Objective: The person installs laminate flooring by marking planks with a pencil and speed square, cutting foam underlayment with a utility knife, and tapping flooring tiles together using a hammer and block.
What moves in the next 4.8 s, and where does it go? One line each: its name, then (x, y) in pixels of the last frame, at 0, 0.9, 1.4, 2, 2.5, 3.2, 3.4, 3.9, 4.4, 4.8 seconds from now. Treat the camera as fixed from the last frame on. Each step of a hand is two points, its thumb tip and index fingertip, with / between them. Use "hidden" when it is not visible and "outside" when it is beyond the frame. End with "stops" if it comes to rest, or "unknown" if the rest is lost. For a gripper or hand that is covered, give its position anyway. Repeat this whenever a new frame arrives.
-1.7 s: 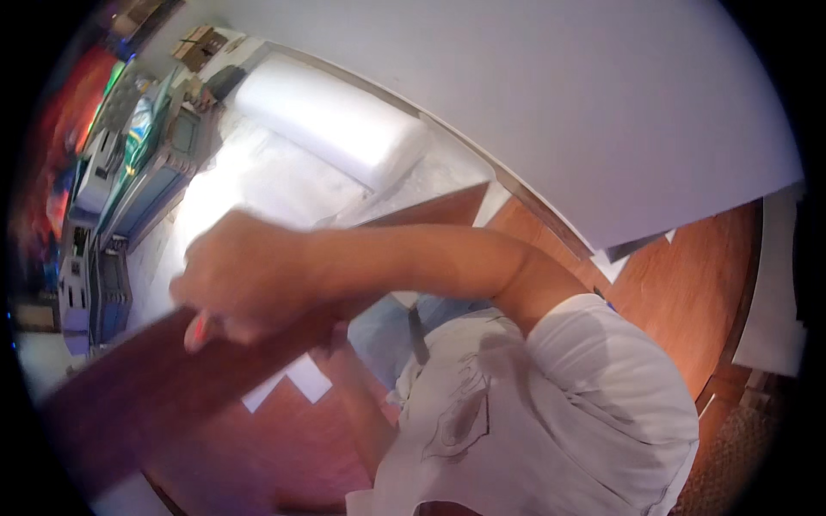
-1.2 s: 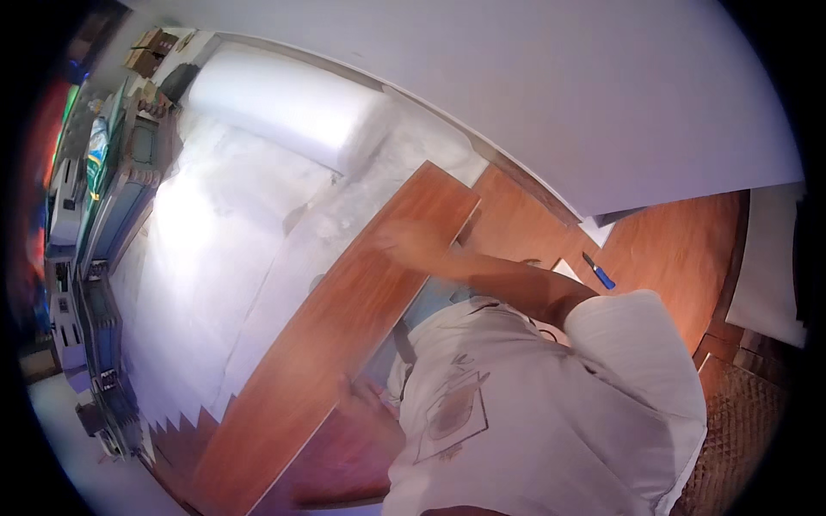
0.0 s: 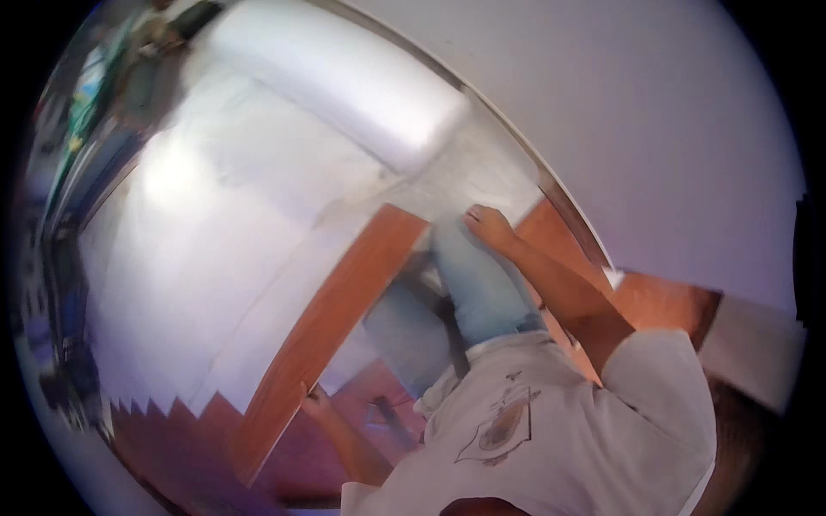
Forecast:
wood-grain laminate plank: (323, 329) (302, 330) (311, 330) (335, 294) (361, 343) (378, 275) stops
white foam underlayment roll: (338, 80) (338, 80) (338, 80) (338, 80) (338, 80) (346, 95) (340, 99) (356, 88) (345, 91) (335, 99)
blue utility knife: (615, 309) (615, 309) (615, 309) (615, 309) (615, 309) (615, 309) (615, 309) (587, 284) (559, 262) (559, 254)
red pencil: (474, 217) hidden hidden hidden hidden hidden hidden hidden hidden (550, 233)
left hand: (297, 382)/(294, 374) (298, 376)/(301, 373) (300, 401)/(301, 396) (298, 349)/(296, 346) (410, 249)/(396, 239) (455, 177)/(427, 138) (425, 169)/(415, 133) (410, 134)/(424, 106) (379, 140)/(403, 112) (373, 154)/(367, 108)
right hand: (465, 216)/(470, 221) (561, 327)/(563, 330) (588, 316)/(592, 313) (583, 315)/(586, 317) (584, 296)/(588, 296) (597, 311)/(601, 314) (596, 308)/(599, 315) (588, 285)/(591, 296) (571, 278)/(576, 274) (546, 234)/(547, 227)

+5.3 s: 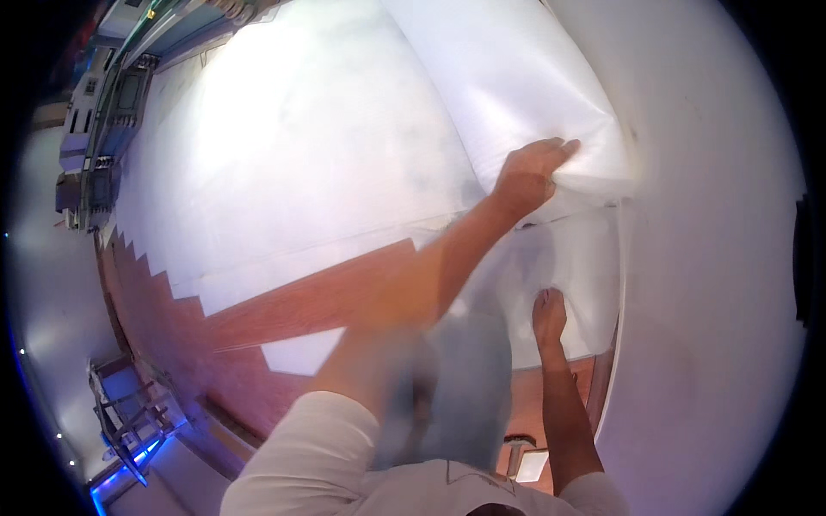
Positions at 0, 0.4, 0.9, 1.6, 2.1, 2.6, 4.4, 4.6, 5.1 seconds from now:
white foam underlayment roll: (516, 90) (476, 77) (443, 61) (432, 69) (409, 68) (384, 56) (363, 97) (363, 98) (359, 58)
blue utility knife: (568, 391) (572, 388) (567, 389) (552, 380) (543, 169) (361, 182) (173, 272) (177, 240) (199, 131)
red pencil: (547, 295) (541, 313) hidden hidden hidden hidden hidden hidden hidden
left hand: (542, 170)/(574, 143) (477, 154)/(526, 122) (438, 146)/(465, 122) (396, 180)/(429, 151) (374, 195)/(401, 161) (385, 257)/(387, 251) (271, 221)/(300, 209) (279, 229)/(298, 220) (321, 246)/(327, 227)
right hand: (543, 292)/(545, 293) (539, 315)/(541, 311) (556, 395)/(576, 394) (534, 393)/(547, 386) (526, 172)/(520, 168) (363, 227)/(373, 217) (252, 265)/(257, 281) (253, 227)/(255, 246) (249, 105)/(260, 124)

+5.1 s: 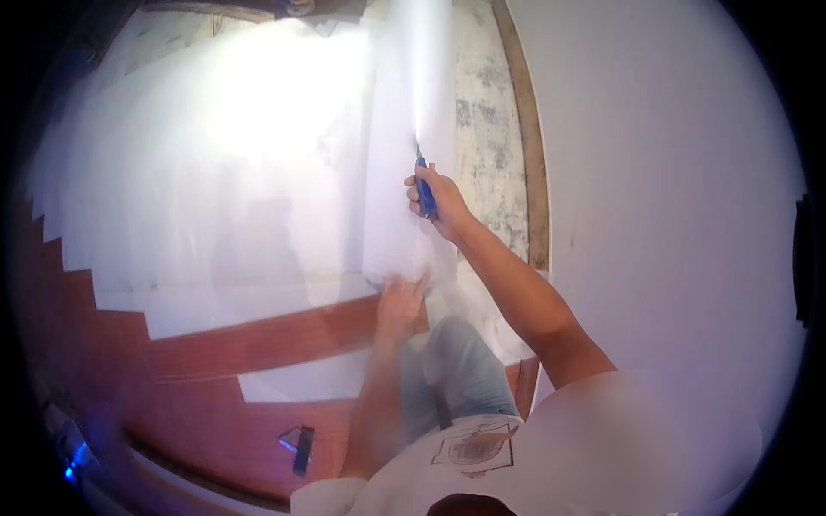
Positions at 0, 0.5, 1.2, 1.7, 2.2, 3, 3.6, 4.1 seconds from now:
white foam underlayment roll: (413, 129) (410, 125) (425, 100) (412, 103) (404, 106) (381, 103) (378, 114) (410, 85)
blue utility knife: (423, 183) (429, 67) (411, 44) (411, 39) (409, 42) (396, 79) (392, 100) (415, 64)
left hand: (420, 289)/(422, 275) (399, 297)/(399, 288) (378, 124)/(386, 136) (383, 119)/(388, 124) (380, 127)/(389, 126) (390, 134)/(376, 139) (381, 131)/(366, 141) (399, 87)/(392, 96)
right hand: (421, 168)/(413, 185) (424, 54)/(417, 69) (408, 32)/(402, 45) (409, 28)/(404, 40) (405, 34)/(400, 46) (395, 71)/(387, 80) (389, 92)/(380, 97) (412, 56)/(408, 67)

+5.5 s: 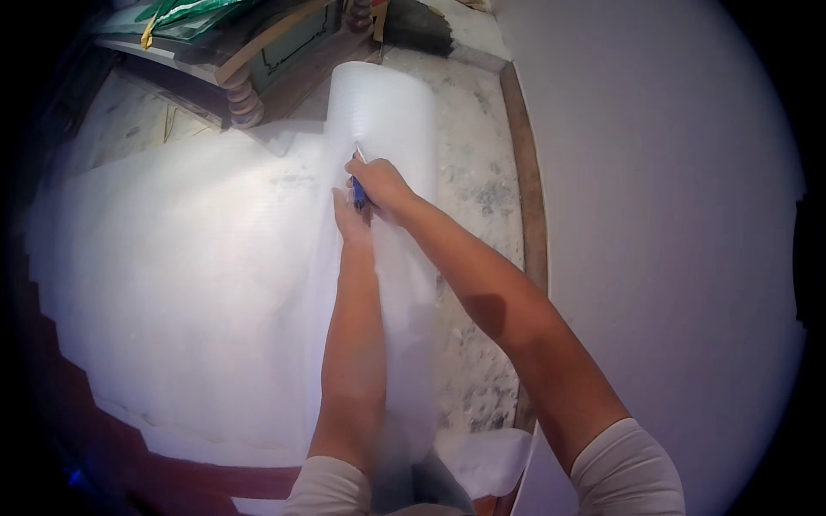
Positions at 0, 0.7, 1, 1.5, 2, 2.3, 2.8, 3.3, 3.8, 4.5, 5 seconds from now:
white foam underlayment roll: (385, 252) (382, 240) (381, 233) (390, 229) (382, 253) (382, 272) (398, 342) (383, 318) (384, 316) outside outside
blue utility knife: (357, 184) (381, 121) (391, 97) (433, 342) (475, 486) (454, 512) (454, 477) (462, 474) (471, 476) hidden hidden
left hand: (330, 189)/(353, 179) (370, 198)/(401, 194) (369, 207)/(402, 202) (398, 208)/(389, 197) (348, 237)/(348, 231) (422, 327)/(396, 303) (427, 414)/(423, 400) (322, 423)/(335, 408) (332, 410)/(344, 393) outside outside
right hand: (349, 169)/(350, 183) (378, 100)/(376, 118) (391, 75)/(388, 90) (438, 326)/(431, 339) (468, 488)/(466, 491) (455, 504)/(449, 515) (455, 470)/(451, 477) (459, 475)/(458, 475) (470, 474)/(467, 477) (452, 502)/(430, 488) outside

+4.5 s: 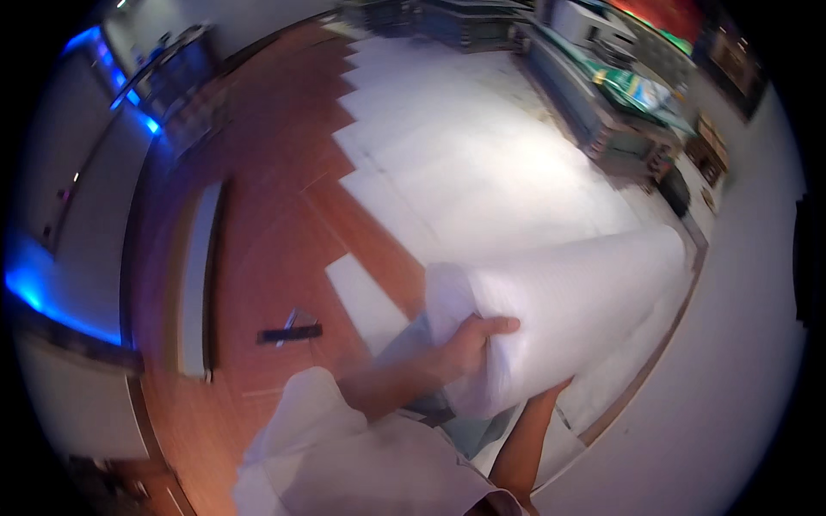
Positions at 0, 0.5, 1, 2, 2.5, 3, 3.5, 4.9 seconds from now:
white foam underlayment roll: (555, 310) (496, 259) (187, 260) (245, 212) hidden hidden hidden hidden
blue utility knife: hidden hidden (327, 254) (478, 448) (441, 469) (455, 481) (488, 479) (561, 443)
red pencil: hidden hidden hidden hidden hidden hidden (478, 481) (550, 439)
left hand: (517, 319)/(524, 303) (407, 420)/(417, 378) (172, 361)/(175, 317) (320, 331)/(322, 331) (394, 335)/(398, 336) (484, 371)/(490, 376) (530, 434)/(545, 435) (556, 432)/(568, 438)
right hand: (579, 351)/(572, 333) (522, 297)/(505, 279) (328, 233)/(317, 245) (474, 446)/(473, 452) (429, 469)/(434, 475) (447, 476)/(448, 482) (476, 480)/(476, 487) (549, 439)/(550, 450)

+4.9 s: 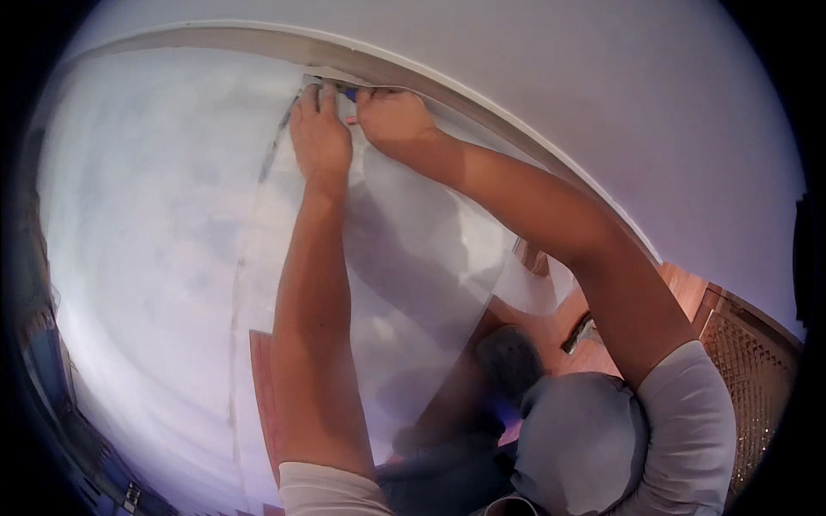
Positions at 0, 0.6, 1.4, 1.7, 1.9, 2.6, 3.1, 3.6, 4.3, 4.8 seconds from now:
blue utility knife: (346, 92) (416, 118) (559, 216) (563, 225) (564, 226) (569, 230) stops
red pencil: (351, 120) (419, 146) (557, 226) (564, 241) (490, 188) (595, 269) (357, 132) (347, 123) (555, 279) (567, 256)
white foam offcut strip: hidden (525, 179) (525, 179) (525, 179) (525, 179) (598, 263) (604, 245) stops
white foam offcut strip: hidden hidden (386, 104) (386, 104) (386, 104) (386, 104) (336, 97) (326, 95) (537, 260) (530, 241)
left hand: (330, 115)/(329, 82) (324, 111)/(326, 74) (323, 108)/(321, 86) (324, 109)/(321, 80) (320, 111)/(320, 87) (326, 105)/(322, 89) (419, 153)/(413, 130) (428, 145)/(419, 115) (426, 145)/(405, 104) (434, 151)/(423, 115)
right hand: (351, 122)/(373, 102) (420, 145)/(443, 138) (570, 226)/(577, 217) (564, 241)/(575, 220) (499, 188)/(499, 151) (597, 273)/(612, 246) (388, 141)/(385, 120) (376, 127)/(374, 110) (550, 285)/(559, 272) (562, 258)/(574, 247)

